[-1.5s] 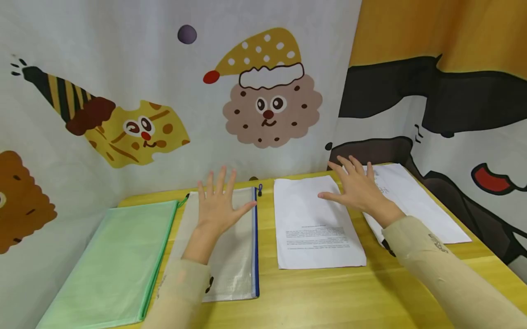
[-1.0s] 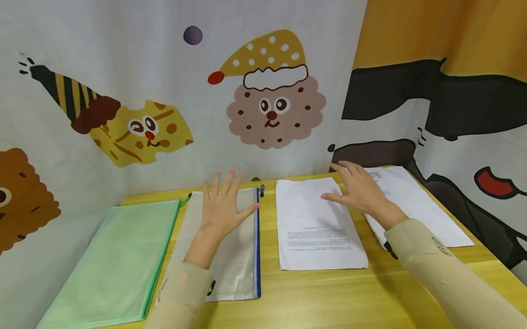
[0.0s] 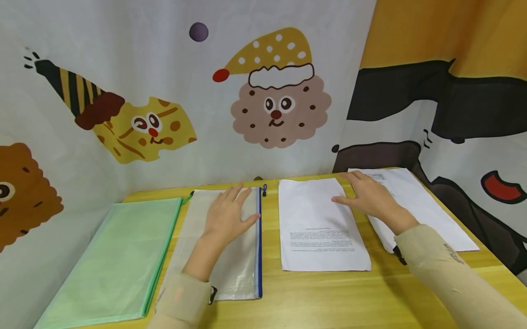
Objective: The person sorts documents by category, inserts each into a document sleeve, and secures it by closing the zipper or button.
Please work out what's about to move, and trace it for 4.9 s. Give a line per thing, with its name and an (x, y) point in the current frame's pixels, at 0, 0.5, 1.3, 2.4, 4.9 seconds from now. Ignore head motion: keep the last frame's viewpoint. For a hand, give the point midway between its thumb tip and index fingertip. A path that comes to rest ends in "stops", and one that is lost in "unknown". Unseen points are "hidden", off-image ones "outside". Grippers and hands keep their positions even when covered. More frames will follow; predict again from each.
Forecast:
clear mesh document sleeve with blue zipper: (231, 250) (231, 250) (231, 250) (217, 239) (213, 234)
left hand: (256, 202) (259, 215) (270, 225) (259, 238) (244, 237)
right hand: (339, 187) (345, 189) (358, 193) (394, 190) unknown

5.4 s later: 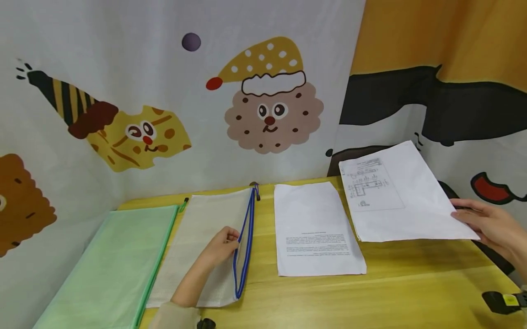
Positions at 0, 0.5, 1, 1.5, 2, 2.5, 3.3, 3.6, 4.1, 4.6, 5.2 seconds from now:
white document with floor plan drawing: hidden hidden (342, 222) (324, 233) (316, 240) (318, 245) (318, 249) (316, 249) (317, 248) (306, 237) (295, 231)

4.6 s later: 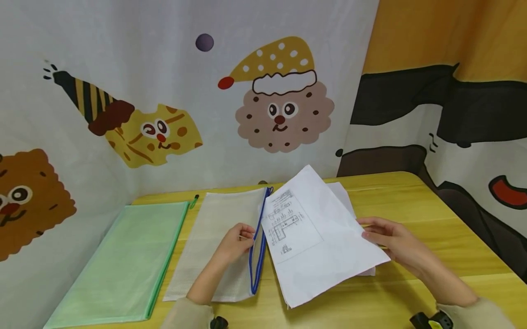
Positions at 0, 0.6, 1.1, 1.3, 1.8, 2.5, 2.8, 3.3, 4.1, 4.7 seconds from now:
white document with floor plan drawing: (315, 236) (303, 230) (300, 231) (298, 231) (299, 234) (289, 235) (287, 235) (284, 235) (279, 236) (276, 236)
right hand: (361, 229) (351, 227) (342, 227) (340, 229) (339, 228) (328, 224) (325, 226) (320, 231) (313, 236) (310, 238)

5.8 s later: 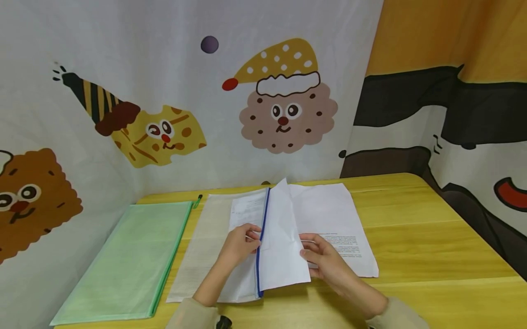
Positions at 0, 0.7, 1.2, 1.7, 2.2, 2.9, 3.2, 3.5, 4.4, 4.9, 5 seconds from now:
white document with floor plan drawing: (268, 238) (259, 239) (252, 240) (245, 240) (239, 238) (229, 239) (225, 239) stops
right hand: (300, 244) (290, 245) (284, 246) (278, 247) (272, 248) (264, 251) (262, 253) (260, 254) (265, 247) (268, 234) (270, 229)

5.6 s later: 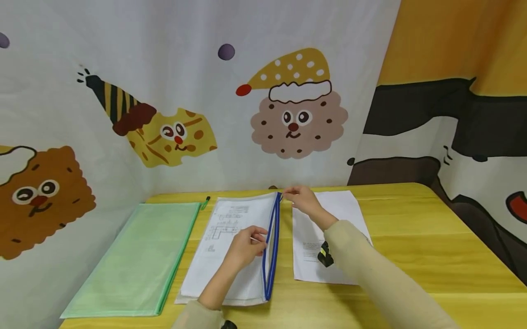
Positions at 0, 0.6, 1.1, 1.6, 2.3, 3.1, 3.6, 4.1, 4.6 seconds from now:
left hand: (268, 241) (267, 240) (267, 241) (269, 249) (280, 218) stops

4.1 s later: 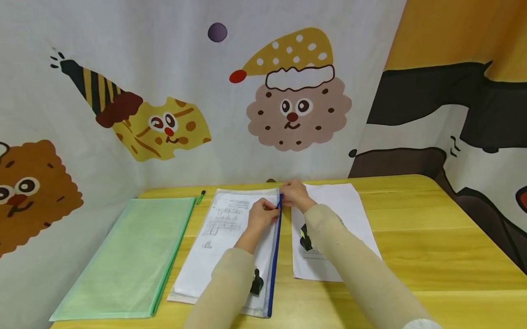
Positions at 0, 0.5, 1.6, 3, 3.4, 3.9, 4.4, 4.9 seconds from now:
left hand: (278, 211) (279, 212) (277, 220) (276, 221) (274, 227) (272, 232) (270, 240) (266, 252)

